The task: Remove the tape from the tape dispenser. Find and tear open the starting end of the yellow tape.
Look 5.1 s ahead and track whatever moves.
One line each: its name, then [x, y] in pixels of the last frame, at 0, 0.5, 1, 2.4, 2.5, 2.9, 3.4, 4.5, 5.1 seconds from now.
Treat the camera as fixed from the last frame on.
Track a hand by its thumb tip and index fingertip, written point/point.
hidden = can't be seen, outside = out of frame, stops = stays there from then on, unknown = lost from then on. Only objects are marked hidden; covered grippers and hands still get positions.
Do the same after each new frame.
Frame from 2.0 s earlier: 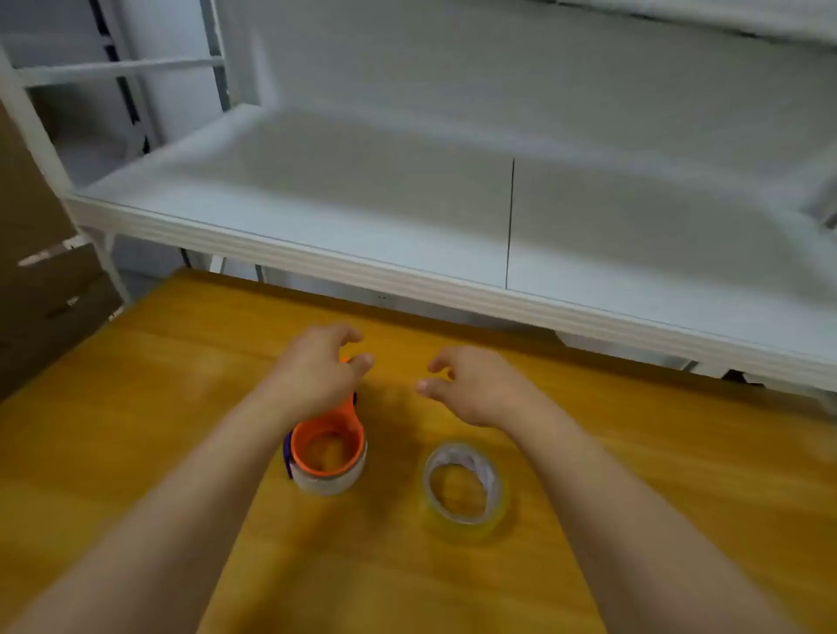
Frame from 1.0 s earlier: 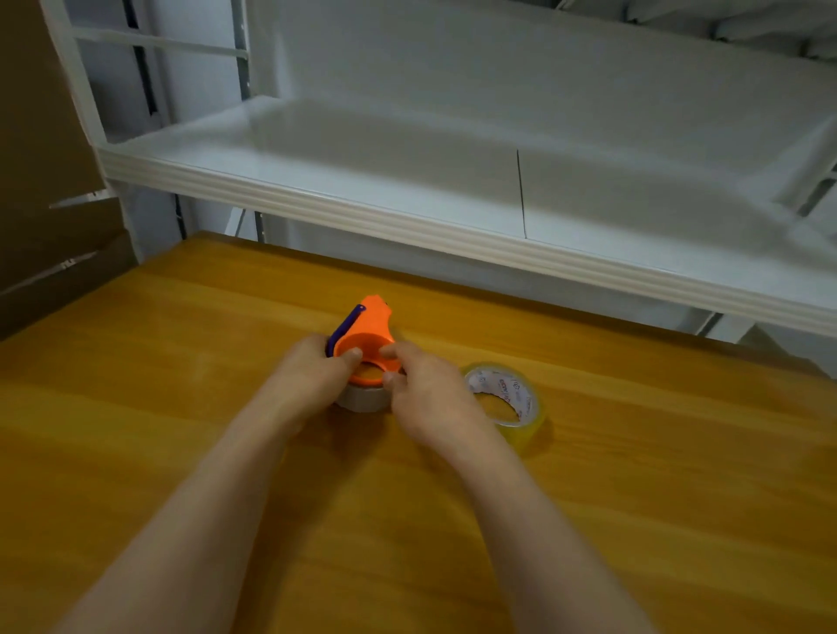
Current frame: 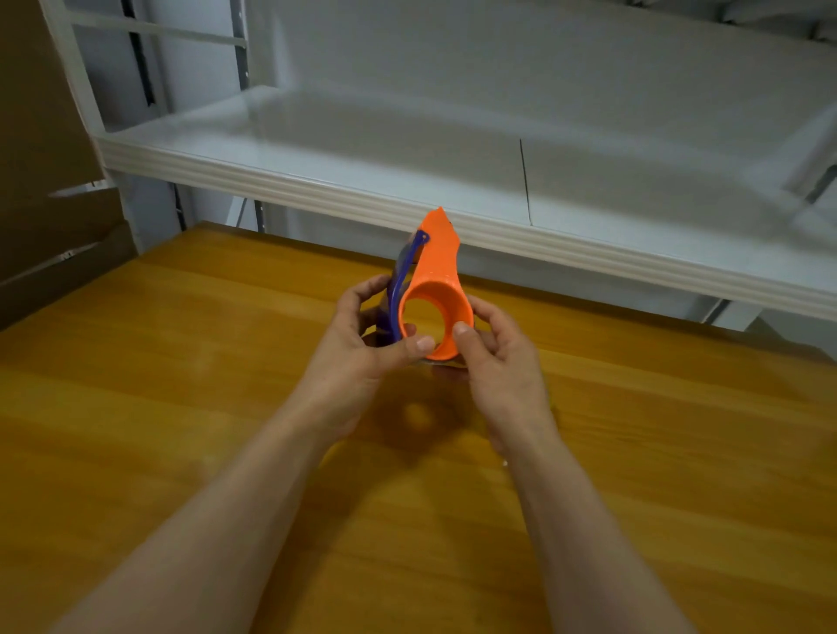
orange and blue tape dispenser: [430, 285] [443, 292] [444, 308] [406, 313] [401, 312] [344, 287] [332, 272] [412, 297] [437, 315]
nearly empty whitish tape roll: [429, 333] [459, 322] [490, 311] [455, 304] [459, 302] [474, 316] [379, 348] [351, 304] [351, 304]
left hand: [439, 346]/[394, 278] [431, 351]/[417, 295] [419, 349]/[399, 283] [394, 316]/[412, 319] [385, 320]/[400, 320] [317, 290]/[335, 289] [294, 276]/[318, 272] [393, 295]/[407, 300] [425, 304]/[431, 286]
right hand: [452, 321]/[455, 297] [472, 332]/[478, 283] [502, 333]/[509, 278] [452, 342]/[458, 329] [458, 336]/[462, 325] [484, 332]/[479, 305] [393, 367]/[373, 353] [425, 367]/[479, 276] [452, 367]/[445, 321]

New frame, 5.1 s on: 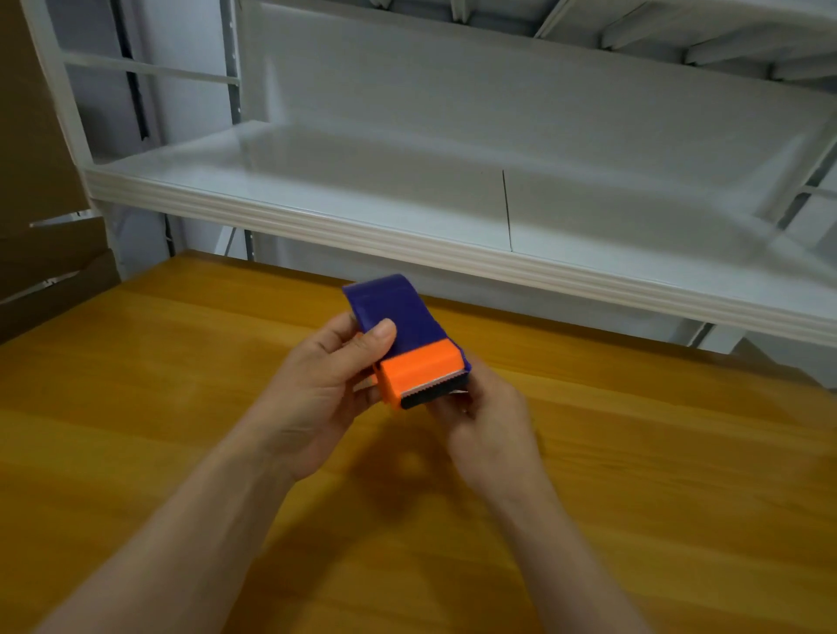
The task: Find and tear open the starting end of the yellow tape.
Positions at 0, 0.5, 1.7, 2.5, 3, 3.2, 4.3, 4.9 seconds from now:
orange and blue tape dispenser: [407, 342] [355, 428] [346, 445] [396, 447] stops
yellow tape roll: [448, 413] [448, 413] [448, 413] [481, 426] [480, 385] [473, 378] [428, 391] [423, 381]
left hand: [397, 331]/[406, 313] [347, 361]/[346, 379] [329, 400]/[334, 343] [393, 365]/[404, 340] [421, 372]/[415, 336] [435, 379]/[423, 338] [392, 333]/[421, 341] [435, 382]/[445, 350]
right hand: [429, 394]/[422, 348] [394, 414]/[372, 358] [378, 430]/[364, 393] [481, 441]/[479, 421] [505, 364]/[485, 364] [492, 368]/[476, 360] [457, 395]/[442, 350] [453, 393]/[444, 347]

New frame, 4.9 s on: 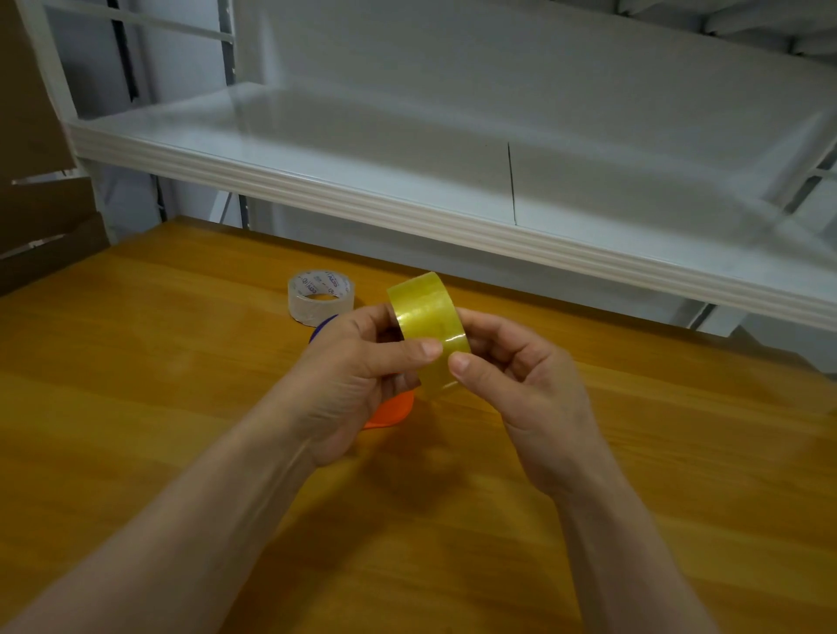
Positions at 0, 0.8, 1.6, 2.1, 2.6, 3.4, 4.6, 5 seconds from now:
yellow tape roll: [429, 332] [411, 341] [441, 343] [444, 334] [449, 334] [451, 336] [457, 351] [451, 343]
left hand: [436, 348]/[447, 318] [409, 312]/[433, 322] [413, 306]/[441, 316] [452, 357]/[458, 318] [449, 353]/[460, 313] [468, 339]/[457, 331] [428, 314]/[448, 329] [448, 341]/[452, 344]
right hand: [453, 361]/[446, 313] [435, 369]/[423, 332] [459, 344]/[449, 303] [468, 340]/[463, 301] [467, 336]/[468, 290] [462, 339]/[452, 311] [466, 340]/[442, 314] [466, 338]/[444, 309]

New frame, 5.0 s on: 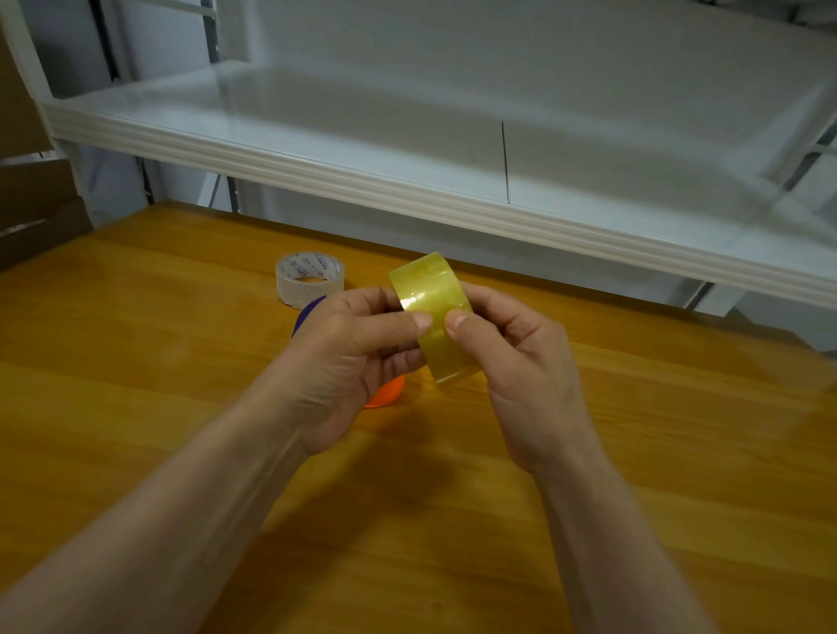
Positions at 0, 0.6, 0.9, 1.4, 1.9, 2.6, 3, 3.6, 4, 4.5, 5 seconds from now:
yellow tape roll: [435, 318] [445, 321] [468, 351] [477, 357] [460, 329] [430, 333] [433, 331] [437, 327] stops
left hand: [435, 317]/[437, 319] [442, 321]/[439, 341] [442, 304]/[418, 300] [462, 349]/[461, 354] [452, 346]/[443, 344] [411, 336]/[435, 333] [415, 327]/[448, 343] [417, 330]/[440, 328] [418, 332]/[445, 327] [416, 333]/[441, 329] [421, 320]/[440, 319]
right hand: [453, 314]/[430, 285] [464, 311]/[434, 290] [504, 314]/[468, 330] [517, 302]/[526, 267] [477, 288]/[441, 316] [435, 312]/[409, 321] [438, 310]/[410, 315] [440, 309]/[414, 315] [444, 304]/[417, 314] [439, 306]/[415, 317] [437, 305]/[415, 314]

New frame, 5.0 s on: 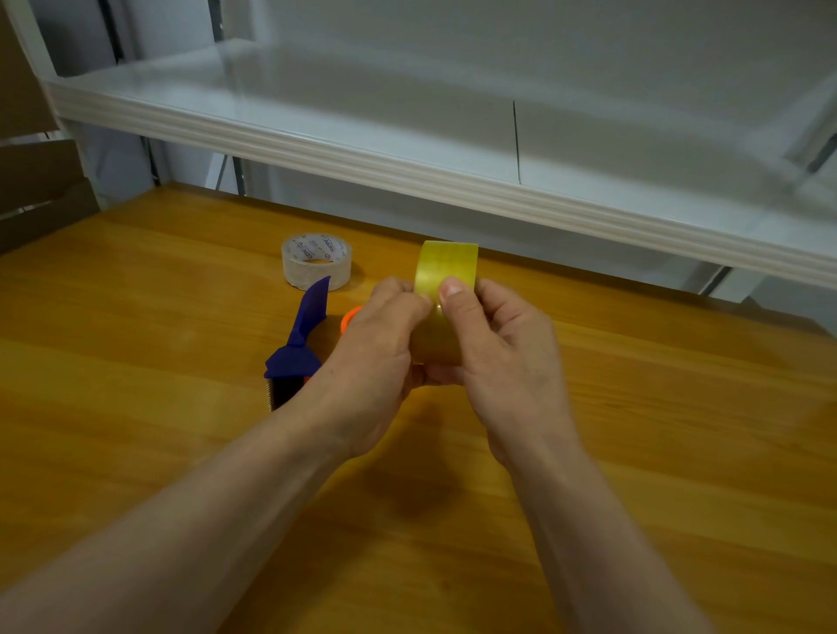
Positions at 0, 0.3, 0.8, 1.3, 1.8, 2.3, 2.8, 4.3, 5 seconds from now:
yellow tape roll: [443, 301] [449, 298] [463, 302] [462, 303] [465, 303] [467, 305] [463, 310] [465, 304] [449, 305]
left hand: [430, 297]/[449, 298] [434, 311]/[453, 293] [425, 289]/[425, 270] [423, 295]/[414, 297] [409, 297]/[406, 296] [426, 302]/[420, 303] [420, 309]/[411, 312] [443, 318]/[439, 277] [417, 303]/[417, 304]
right hand: [447, 283]/[424, 292] [453, 280]/[428, 289] [471, 273]/[450, 297] [457, 282]/[444, 302] [464, 279]/[448, 299] [461, 280]/[447, 307] [452, 282]/[445, 316] [476, 307]/[449, 303] [447, 324]/[423, 299]

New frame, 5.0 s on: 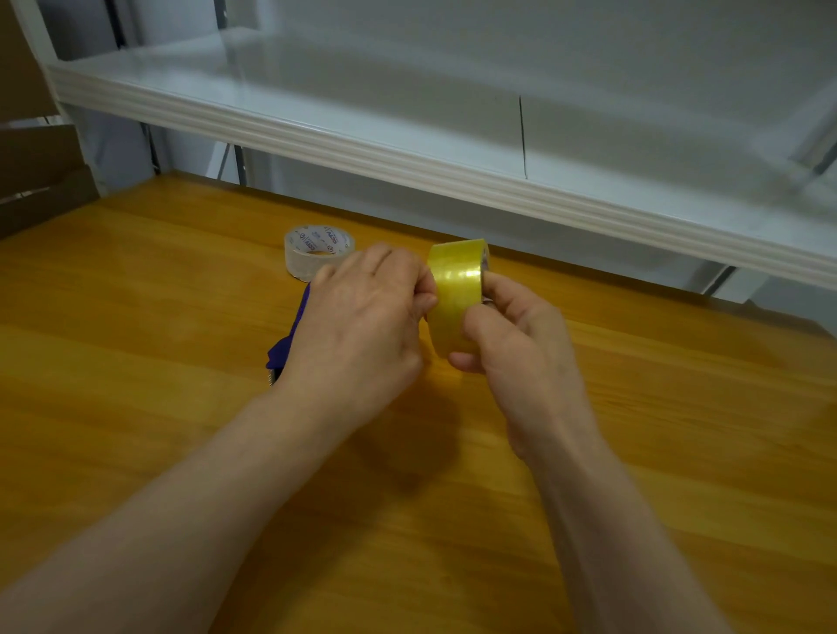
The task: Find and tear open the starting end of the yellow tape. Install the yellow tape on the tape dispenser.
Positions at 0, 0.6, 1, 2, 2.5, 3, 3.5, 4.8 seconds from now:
orange and blue tape dispenser: [285, 346] [285, 346] [285, 346] [285, 346] [285, 346] [285, 346] [285, 346] [356, 333]
yellow tape roll: [456, 298] [453, 295] [463, 297] [453, 298] [441, 295] [443, 300] [458, 323] [461, 312]
left hand: [423, 295]/[423, 296] [402, 311]/[420, 294] [445, 299]/[439, 267] [423, 287]/[429, 274] [422, 288]/[428, 288] [424, 278]/[424, 285] [335, 249]/[371, 223] [323, 291]/[353, 290]
right hand: [454, 317]/[429, 291] [442, 327]/[427, 282] [452, 321]/[438, 285] [444, 311]/[435, 271] [430, 315]/[454, 256] [433, 311]/[453, 259] [452, 301]/[463, 298] [472, 293]/[477, 289]

